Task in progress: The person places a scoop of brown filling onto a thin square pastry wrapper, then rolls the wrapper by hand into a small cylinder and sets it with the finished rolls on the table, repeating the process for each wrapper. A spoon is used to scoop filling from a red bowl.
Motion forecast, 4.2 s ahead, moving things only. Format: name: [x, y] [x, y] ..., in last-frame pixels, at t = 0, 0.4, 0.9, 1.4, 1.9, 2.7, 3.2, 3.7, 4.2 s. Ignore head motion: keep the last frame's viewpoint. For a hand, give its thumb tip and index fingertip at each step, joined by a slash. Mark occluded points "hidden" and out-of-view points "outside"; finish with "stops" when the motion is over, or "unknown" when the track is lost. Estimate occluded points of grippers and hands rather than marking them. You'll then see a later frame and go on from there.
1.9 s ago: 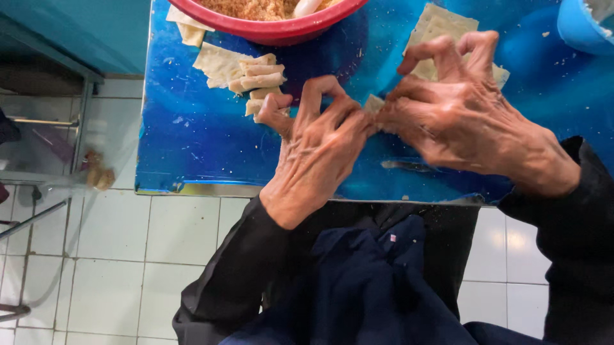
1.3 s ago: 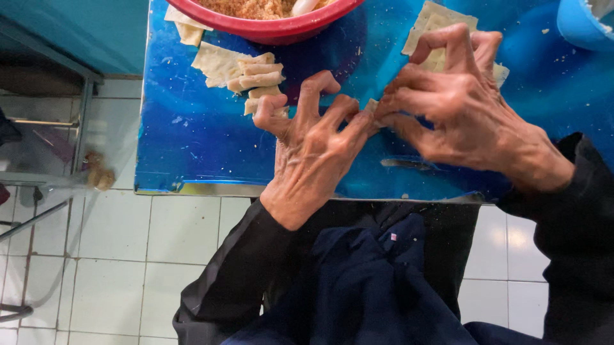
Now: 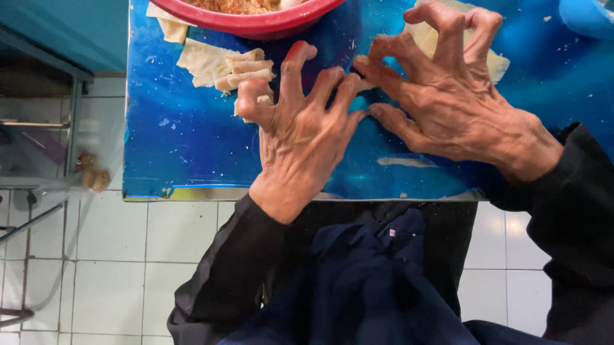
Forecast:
small filled pastry roll: [365, 85] [366, 83] [329, 113] [291, 144] stops
thin pastry wrapper: [470, 50] [470, 50] [470, 50] [471, 67] [519, 6] [358, 91] [369, 114] stops
white plastic spoon: [291, 3] [291, 3] [291, 3] [291, 3] [291, 3] [291, 3] [291, 3] outside outside
left hand: [351, 114]/[343, 86] [344, 87]/[340, 79] [234, 140]/[230, 123] [426, 134]/[432, 78] [420, 137]/[417, 94] [383, 175]/[386, 137] [340, 155]/[328, 130] [222, 27]/outside [224, 27]/outside
right hand: [380, 111]/[370, 67] [396, 91]/[388, 70] [466, 113]/[477, 89] [477, 65]/[484, 57] outside [384, 104]/[383, 92] [392, 29]/[392, 16] outside outside

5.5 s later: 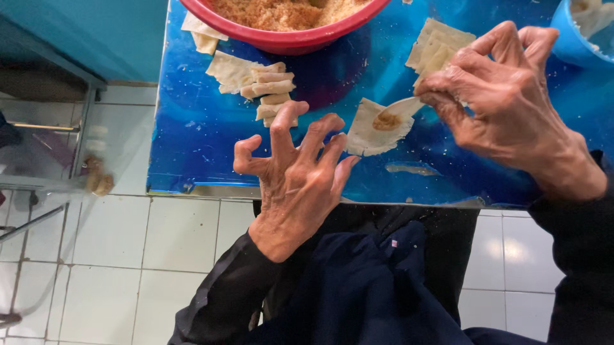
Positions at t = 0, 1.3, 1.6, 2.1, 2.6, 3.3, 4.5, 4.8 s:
thin pastry wrapper: [378, 128] [378, 128] [378, 128] [381, 130] [377, 129] [373, 117] stops
white plastic spoon: [403, 109] hidden [316, 14] stops
left hand: [350, 161]/[337, 148] [351, 155]/[341, 134] [351, 155]/[340, 144] [354, 150]/[354, 143] [367, 150]/[369, 143] [371, 144]/[365, 135] [362, 127]/[368, 116] [363, 129]/[367, 116]

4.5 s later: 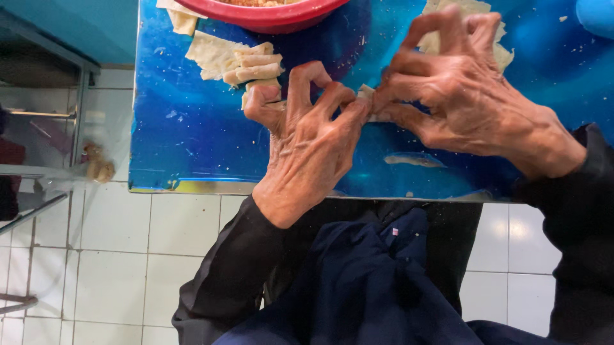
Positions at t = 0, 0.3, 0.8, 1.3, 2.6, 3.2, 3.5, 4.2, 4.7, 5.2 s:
thin pastry wrapper: [369, 103] [367, 102] [370, 103] [370, 100] [369, 107] [390, 103] [378, 115] stops
left hand: [357, 113]/[363, 101] [358, 115]/[362, 101] [351, 111]/[357, 98] [343, 108]/[355, 91] [368, 123]/[353, 92] [378, 114]/[368, 88] [366, 125]/[360, 102] [363, 127]/[357, 103] stops
right hand: [387, 123]/[385, 105] [381, 117]/[380, 105] [386, 118]/[378, 106] [377, 114]/[383, 95] [380, 127]/[383, 96] [412, 94]/[395, 87] [563, 44]/[581, 16] [579, 57]/[602, 38] [575, 59]/[610, 50] [579, 50]/outside

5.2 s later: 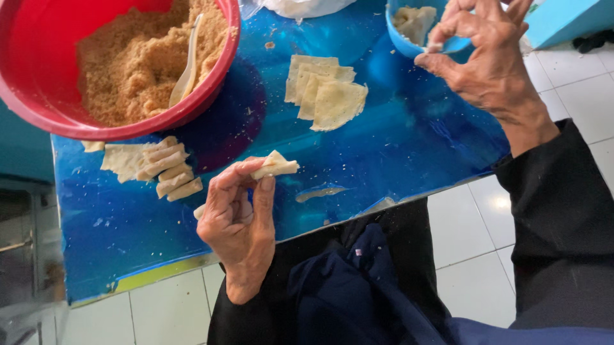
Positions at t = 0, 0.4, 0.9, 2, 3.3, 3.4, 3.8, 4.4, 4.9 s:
thin pastry wrapper: [275, 167] [280, 161] [281, 158] [289, 159] [292, 168] [291, 169] [292, 168] [298, 166] [298, 167]
left hand: [271, 176]/[256, 162] [277, 171]/[262, 155] [278, 169]/[261, 154] [287, 172]/[272, 158] [294, 176]/[280, 165] [295, 175]/[280, 164] [295, 175]/[283, 159] stops
right hand: [416, 65]/[437, 56] [356, 118]/[357, 97] [313, 176]/[302, 154] [301, 167]/[296, 157] [304, 185]/[301, 160] [307, 180]/[307, 164] [307, 178]/[313, 165] [320, 178]/[315, 164] [314, 180]/[324, 154]

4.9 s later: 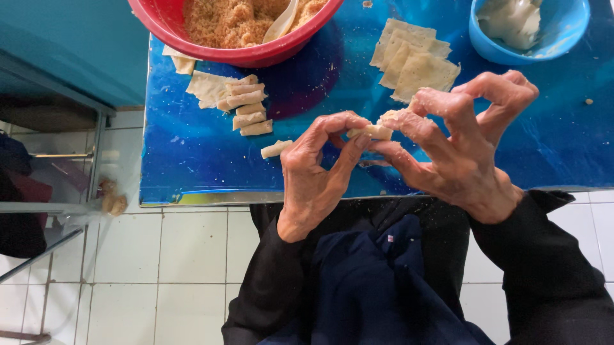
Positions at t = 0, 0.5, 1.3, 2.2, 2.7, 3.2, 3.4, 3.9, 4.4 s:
small filled pastry roll: [276, 149] [276, 149] [276, 149] [276, 149] [276, 149] [278, 149] [304, 156] [405, 163] [407, 138]
thin pastry wrapper: [370, 132] [367, 133] [371, 136] [225, 121] [227, 109] [231, 112] stops
left hand: [366, 136]/[359, 121] [365, 134]/[357, 124] [370, 139]/[361, 125] [227, 122]/[215, 116] [240, 114]/[225, 93] [290, 158]/[273, 148] [308, 167]/[295, 151] [405, 172]/[403, 152] [408, 149]/[396, 128]
right hand: [380, 150]/[400, 126] [378, 151]/[394, 134] [382, 145]/[400, 129] [423, 125]/[424, 125] [417, 119]/[421, 114] [413, 123]/[414, 123] [435, 122]/[438, 119] [521, 77]/[519, 62] [513, 87]/[515, 76]

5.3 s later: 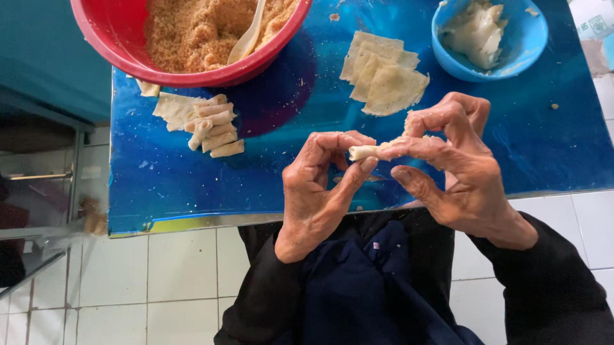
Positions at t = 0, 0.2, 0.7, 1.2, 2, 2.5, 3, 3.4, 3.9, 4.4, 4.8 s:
small filled pastry roll: [366, 152] [370, 153] [366, 153] [370, 158] [363, 167] [353, 165] [167, 162] [173, 147] [170, 152] stops
thin pastry wrapper: [395, 90] [395, 90] [395, 90] [395, 90] [395, 90] [395, 90] [395, 90] [395, 90] [385, 83] [384, 85] [378, 77]
left hand: [373, 159]/[360, 145] [373, 161]/[358, 143] [370, 161]/[357, 145] [371, 167]/[359, 150] [358, 175]/[353, 154] [350, 170]/[347, 152] [170, 165]/[148, 165] [171, 147]/[159, 147] [336, 158]/[331, 121] [361, 138]/[362, 103] [359, 139]/[363, 103]
right hand: [389, 176]/[387, 152] [377, 167]/[374, 143] [384, 160]/[393, 150] [383, 171]/[382, 163] [380, 166]/[387, 165] [384, 171]/[403, 151] [412, 154]/[432, 137] [422, 115]/[425, 113] [392, 97]/[401, 92] [414, 93]/[415, 79] [402, 74]/[410, 71]

